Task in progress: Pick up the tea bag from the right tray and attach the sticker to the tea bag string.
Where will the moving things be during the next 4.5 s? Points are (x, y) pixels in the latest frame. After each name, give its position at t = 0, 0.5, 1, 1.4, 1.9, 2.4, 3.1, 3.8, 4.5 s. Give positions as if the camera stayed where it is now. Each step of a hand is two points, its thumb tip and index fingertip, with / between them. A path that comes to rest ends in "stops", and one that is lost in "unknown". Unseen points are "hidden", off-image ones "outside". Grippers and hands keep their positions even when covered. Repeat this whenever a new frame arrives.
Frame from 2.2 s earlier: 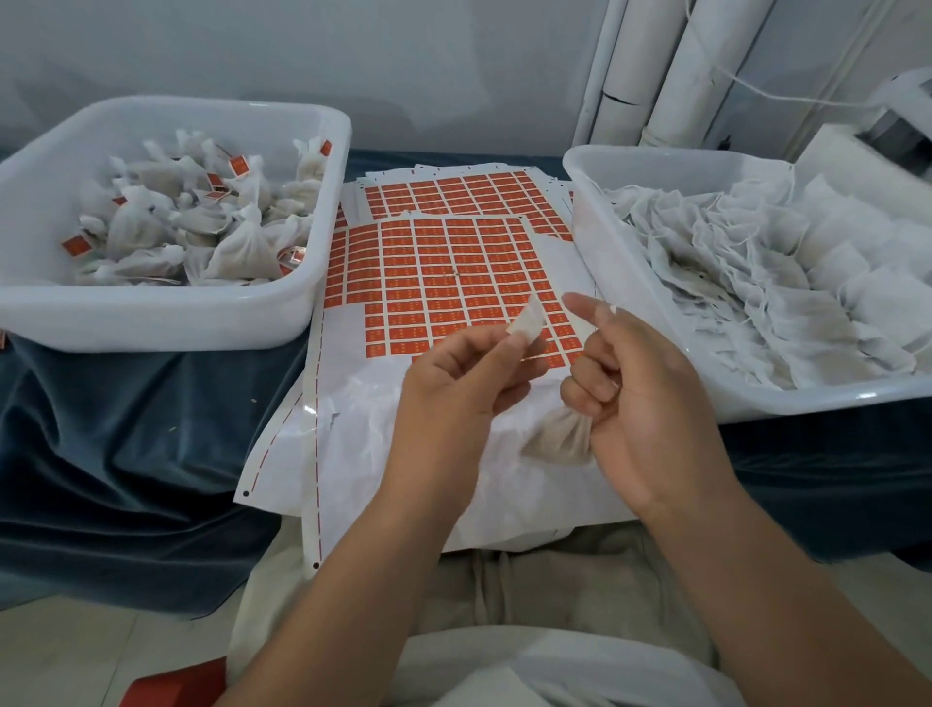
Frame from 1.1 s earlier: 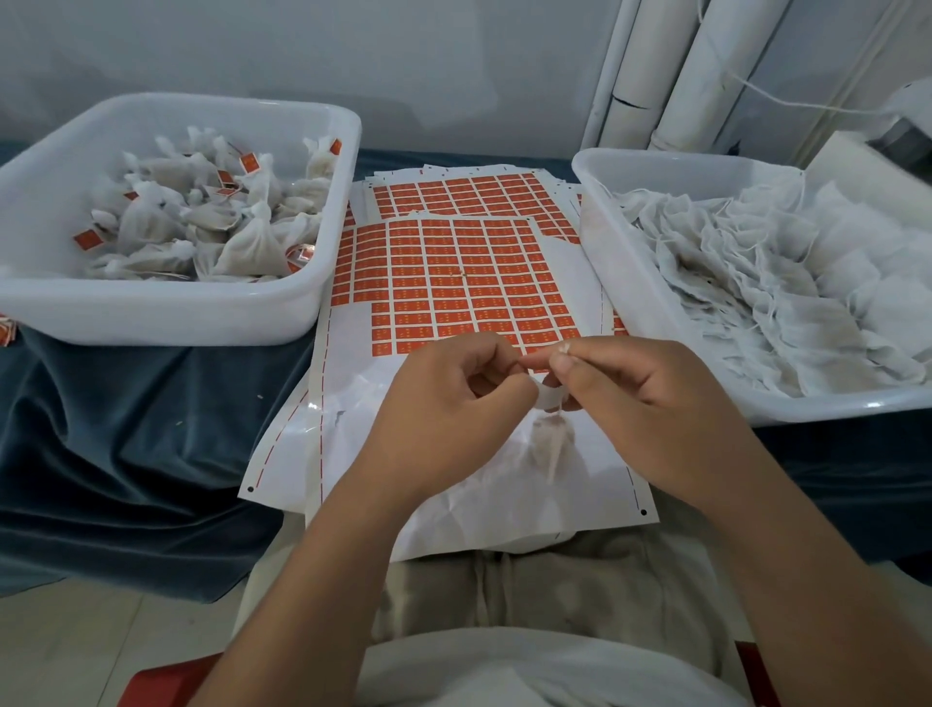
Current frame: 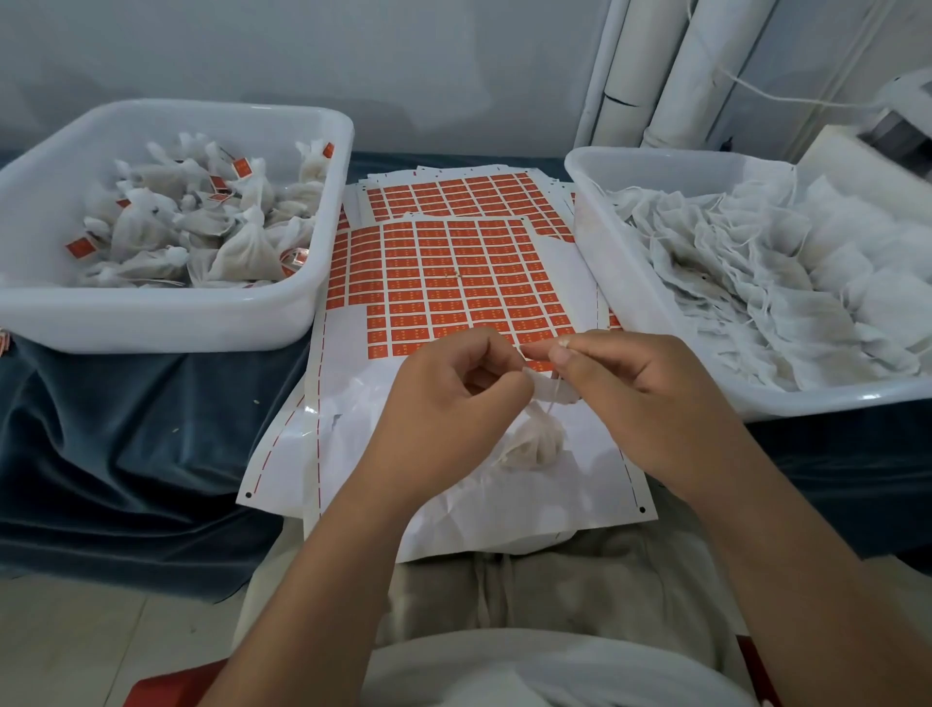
white tea bag with string: (530, 437) (529, 435) (539, 463) (531, 513) (522, 564) (561, 435) (544, 449) (529, 412) (510, 411)
orange sticker with white back: (550, 388) (551, 384) (554, 400) (552, 483) (550, 581) (602, 398) (617, 410) (588, 413) (570, 407)
left hand: (519, 370)/(531, 382) (523, 362)/(535, 370) (552, 364)/(549, 371) (567, 404)/(567, 404) (545, 405)/(565, 401) (569, 359)/(594, 383) (551, 412)/(582, 410) (612, 409)/(615, 381) (590, 416)/(582, 403)
right hand: (556, 348)/(520, 359) (554, 340)/(534, 328) (583, 320)/(559, 312) (558, 369)/(555, 391) (540, 570)/(535, 572) (609, 383)/(585, 384) (611, 408)/(605, 405) (583, 390)/(562, 319) (588, 398)/(553, 376)

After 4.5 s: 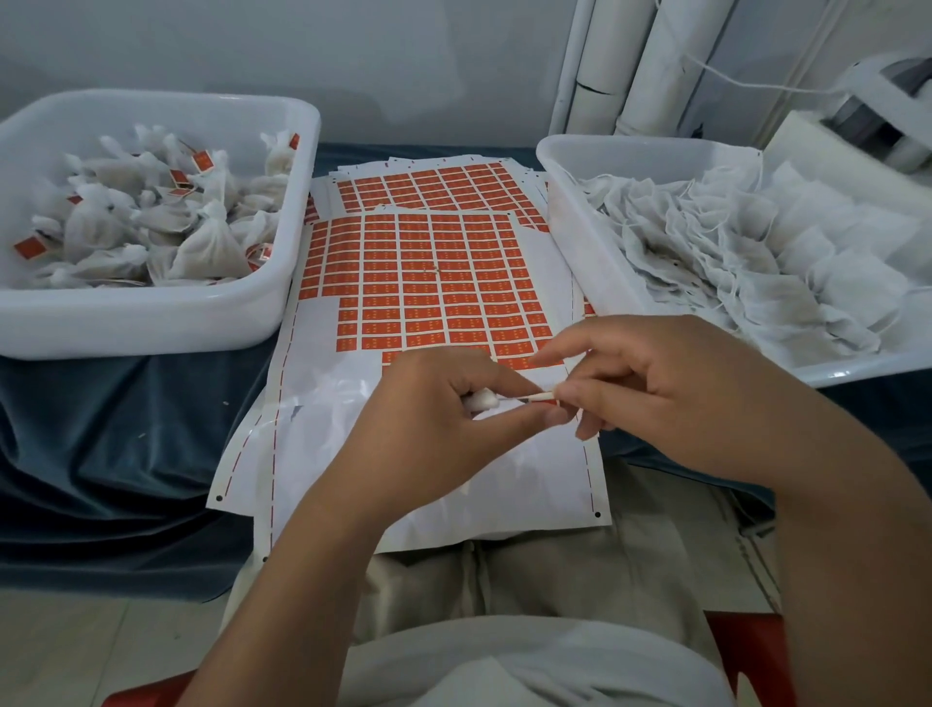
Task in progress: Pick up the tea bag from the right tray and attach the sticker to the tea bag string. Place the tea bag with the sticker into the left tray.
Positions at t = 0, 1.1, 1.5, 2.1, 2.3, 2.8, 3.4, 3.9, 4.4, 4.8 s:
white tea bag with string: (482, 402) (461, 468) (464, 463) (472, 465) (458, 449) hidden hidden (224, 253) stops
orange sticker with white back: (542, 396) (528, 381) (523, 355) (516, 337) (491, 324) hidden hidden hidden hidden hidden
white tea bag with string: hidden hidden hidden hidden hidden hidden hidden (784, 327) (724, 290) (512, 378)
left hand: (561, 405)/(555, 392) (521, 345)/(530, 387) (511, 330)/(525, 360) (513, 334)/(519, 363) (484, 314)/(488, 337) (179, 180)/(178, 221) (223, 127)/(225, 147) (383, 253)/(383, 281) (487, 338)/(487, 341) (577, 373)/(565, 320)
right hand: (559, 387)/(523, 366) (542, 325)/(526, 333) (522, 337)/(509, 364) (514, 342)/(525, 375) (517, 330)/(515, 382) (506, 353)/(518, 390) (693, 247)/(698, 255) (768, 315)/(752, 286) (769, 232)/(769, 201) (530, 346)/(507, 325)

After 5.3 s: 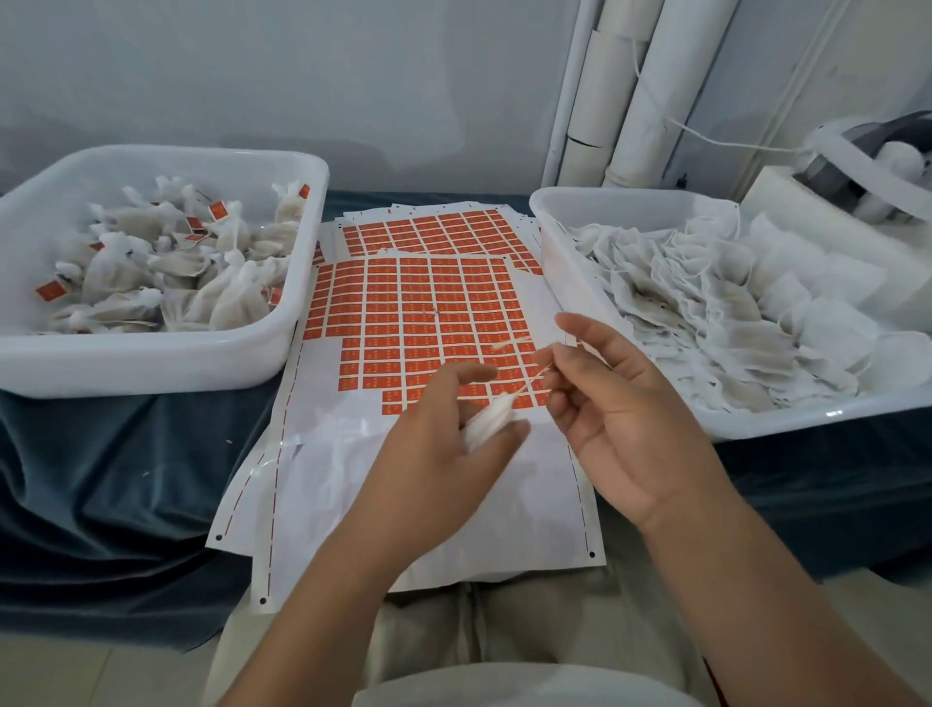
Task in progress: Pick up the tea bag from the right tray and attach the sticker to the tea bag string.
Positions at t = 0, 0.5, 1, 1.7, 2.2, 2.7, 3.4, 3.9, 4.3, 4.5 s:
white tea bag with string: (488, 423) (544, 456) (612, 496) (523, 559) (514, 546) (542, 535) (555, 509) (565, 489) (545, 494) (516, 512)
orange sticker with white back: hidden hidden hidden hidden hidden (471, 416) (477, 426) (558, 329) (541, 339) (507, 361)
sheet of orange stickers: (431, 402) (431, 402) (431, 402) (474, 411) (467, 398) stops
left hand: (537, 425)/(510, 372) (522, 402)/(538, 427) (394, 382)/(383, 364) (402, 422)/(361, 374) (421, 394)/(414, 367) (426, 406)/(444, 360) (424, 415)/(435, 371) (389, 370)/(299, 334) (486, 363)/(512, 368) (508, 366)/(520, 374)
right hand: (555, 350)/(553, 318) (590, 333)/(578, 303) (621, 327)/(593, 314) (436, 445)/(445, 427) (461, 406)/(469, 448) (469, 412)/(477, 411) (473, 433)/(497, 462) (583, 327)/(603, 374) (563, 335)/(599, 382) (531, 356)/(539, 398)

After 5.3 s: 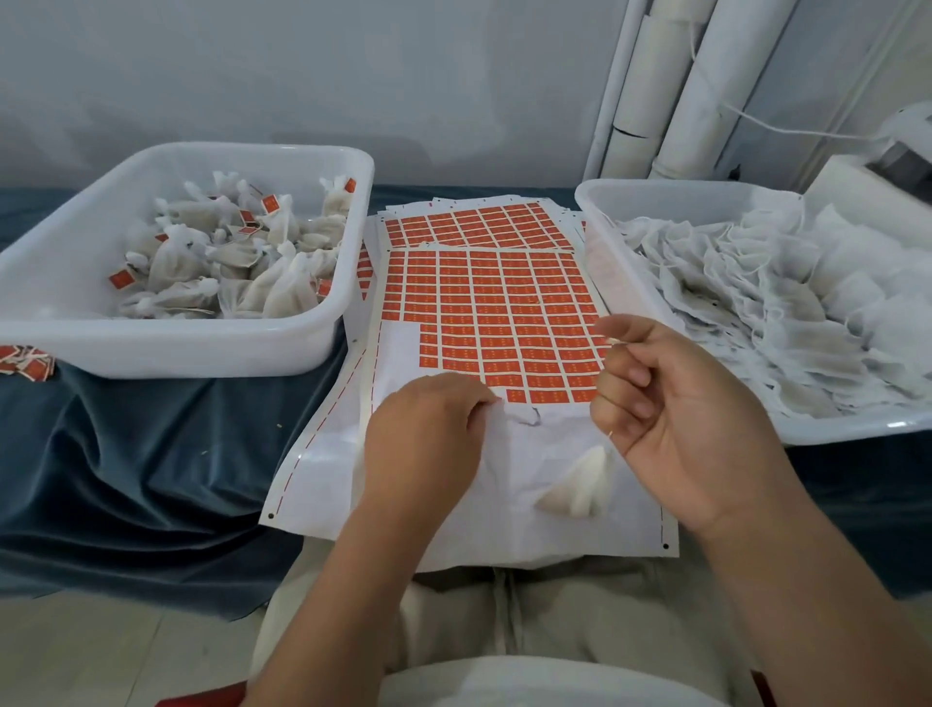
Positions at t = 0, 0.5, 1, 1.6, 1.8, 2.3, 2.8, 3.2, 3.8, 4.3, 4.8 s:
white tea bag with string: (578, 485) (579, 485) (551, 513) (525, 460) (528, 452) (526, 422) (525, 406) (550, 452) (529, 462) (513, 484) (510, 489)
left hand: (487, 401)/(491, 397) (608, 430)/(593, 407) (589, 434)/(590, 473) (567, 433)/(563, 466) (561, 417)/(589, 452) (546, 377)/(587, 368) (541, 383)/(560, 413) (548, 448)/(571, 475) (557, 425)/(592, 476) (541, 418)/(587, 481) (544, 413)/(594, 485)
right hand: (616, 358)/(598, 324) (605, 360)/(591, 334) (644, 337)/(617, 302) (639, 350)/(647, 394) (634, 340)/(609, 363) (566, 392)/(541, 412) (547, 428)/(544, 456) (549, 445)/(568, 455) (554, 416)/(544, 423) (559, 445)/(560, 468) (572, 440)/(550, 452)

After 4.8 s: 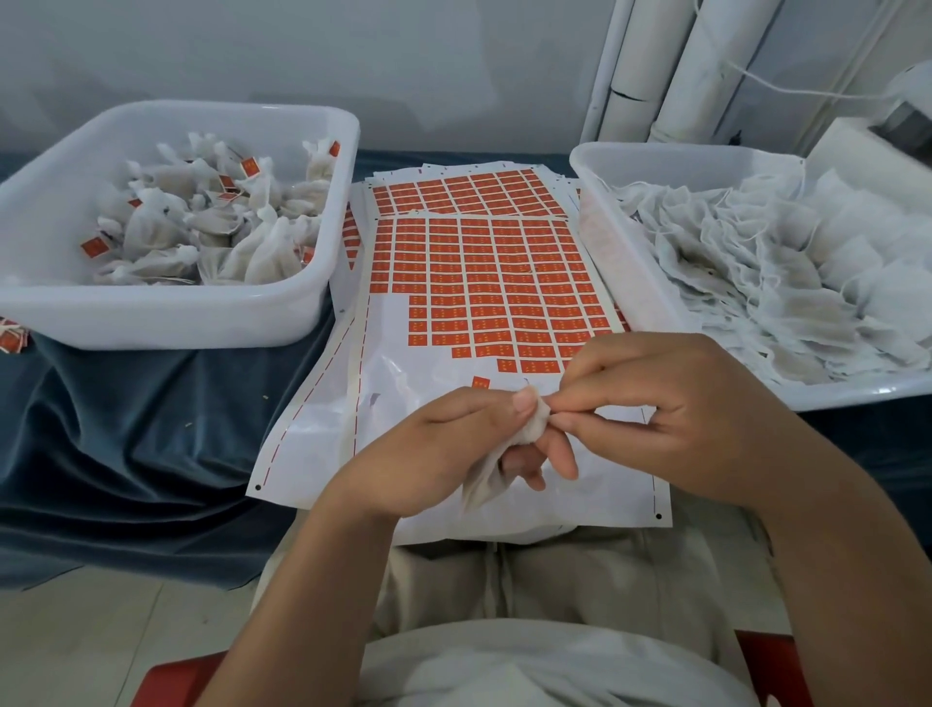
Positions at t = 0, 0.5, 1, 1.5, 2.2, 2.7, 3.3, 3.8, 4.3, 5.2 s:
white tea bag with string: (498, 455) (500, 448) (487, 473) (486, 466) (479, 436) (513, 391) (490, 418) (518, 355) (590, 413) (535, 472)
orange sticker with white back: (481, 383) (481, 383) (481, 383) (481, 383) (481, 383) (481, 383) (481, 383) (481, 383) (481, 383) (539, 366)
left hand: (534, 379)/(584, 450) (542, 373)/(574, 452) (550, 387)/(557, 467) (545, 374)/(546, 449) (514, 346)/(533, 412) (532, 338)/(539, 365) (502, 312)/(527, 342) (538, 345)/(543, 349) (493, 422)/(468, 365) (541, 369)/(560, 391)
right hand: (561, 405)/(539, 418) (566, 390)/(551, 407) (563, 408)/(550, 443) (552, 412)/(565, 405) (562, 357)/(555, 364) (550, 373)/(544, 392) (577, 342)/(566, 338) (593, 319)/(591, 319) (591, 317)/(585, 316) (569, 378)/(561, 389)

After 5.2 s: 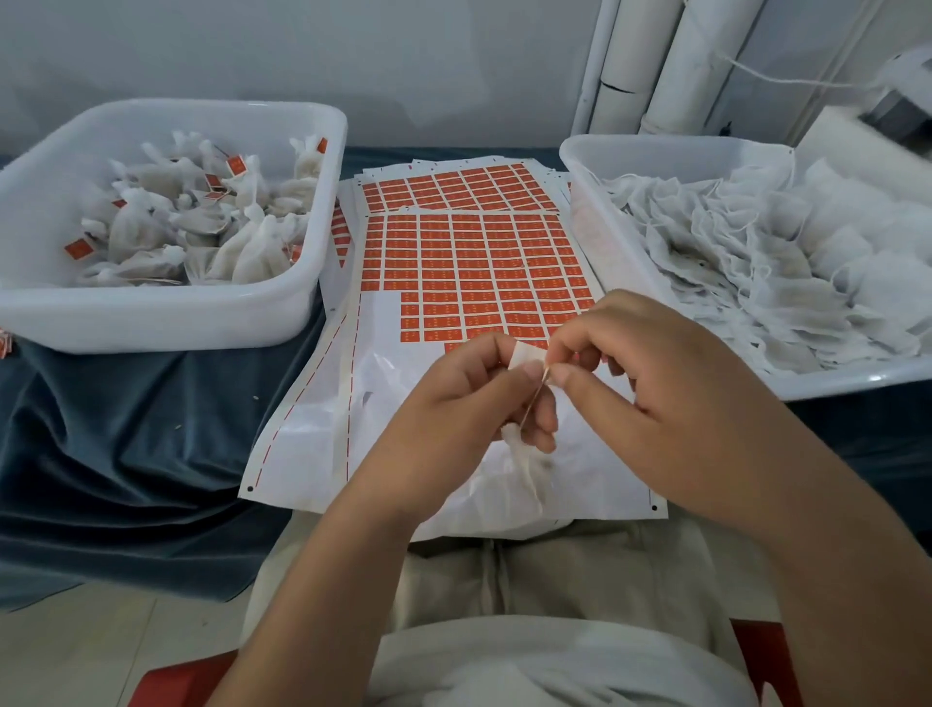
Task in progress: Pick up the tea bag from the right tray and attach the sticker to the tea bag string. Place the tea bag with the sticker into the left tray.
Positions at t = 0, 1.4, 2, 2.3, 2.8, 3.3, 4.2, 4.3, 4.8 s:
white tea bag with string: (527, 466) (451, 464) (438, 474) (442, 478) (439, 479) (449, 451) (430, 433) (364, 363) hidden
orange sticker with white back: (529, 360) (515, 379) (502, 384) (504, 389) (516, 404) (509, 363) (462, 314) (371, 225) (255, 142)
left hand: (532, 363)/(551, 385) (494, 363)/(513, 373) (505, 359)/(501, 407) (494, 362)/(508, 421) (528, 384)/(514, 414) (506, 347)/(505, 368) (453, 300)/(461, 307) (364, 222)/(375, 233) (255, 140)/(260, 158)
right hand: (560, 372)/(552, 383) (562, 351)/(559, 366) (546, 360)/(543, 370) (546, 359)/(541, 371) (541, 359)/(537, 372) (531, 323)/(517, 348) (535, 328)/(508, 356) (550, 324)/(513, 352) (536, 338)/(515, 388)

